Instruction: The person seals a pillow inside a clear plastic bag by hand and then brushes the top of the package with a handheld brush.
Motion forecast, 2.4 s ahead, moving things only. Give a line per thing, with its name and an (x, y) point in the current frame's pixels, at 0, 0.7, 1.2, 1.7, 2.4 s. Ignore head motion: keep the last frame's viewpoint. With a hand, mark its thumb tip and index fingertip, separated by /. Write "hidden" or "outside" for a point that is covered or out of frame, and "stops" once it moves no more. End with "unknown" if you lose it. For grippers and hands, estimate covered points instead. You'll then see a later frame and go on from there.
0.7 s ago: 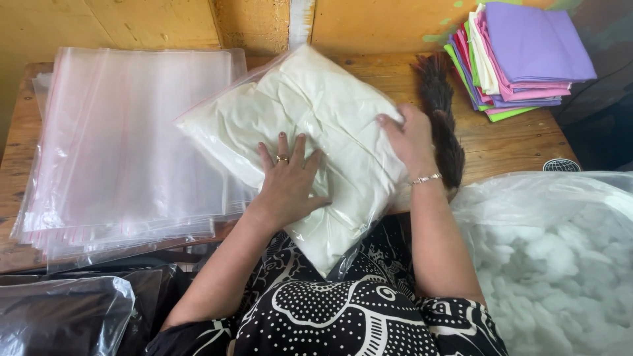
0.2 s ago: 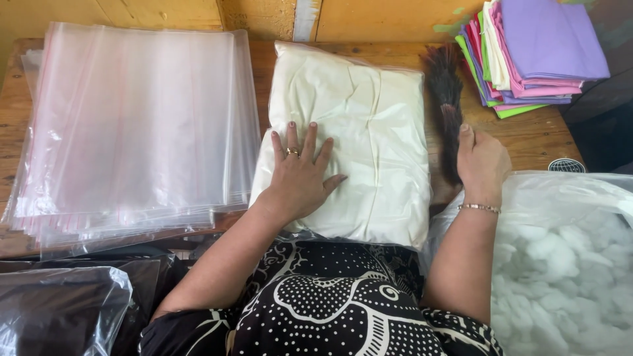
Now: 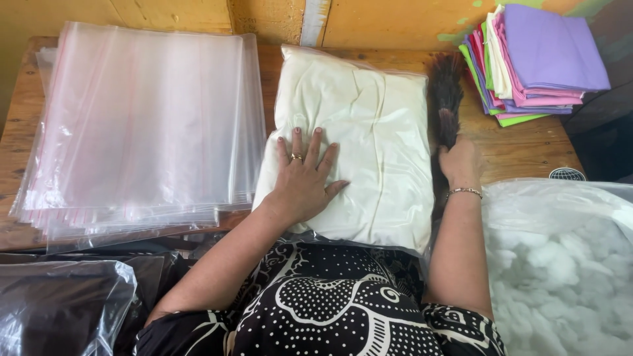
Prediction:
dark feather brush: (446, 124) (365, 84) (392, 101) (361, 126) (447, 115)
left hand: (347, 181)/(334, 146) (352, 181)/(343, 147) (351, 181)/(342, 149) (350, 178)/(341, 146) (313, 153)/(285, 128)
right hand: (450, 146)/(460, 141) (403, 112)/(399, 104) (407, 140)/(414, 141) (379, 169)/(389, 168) (427, 129)/(436, 146)

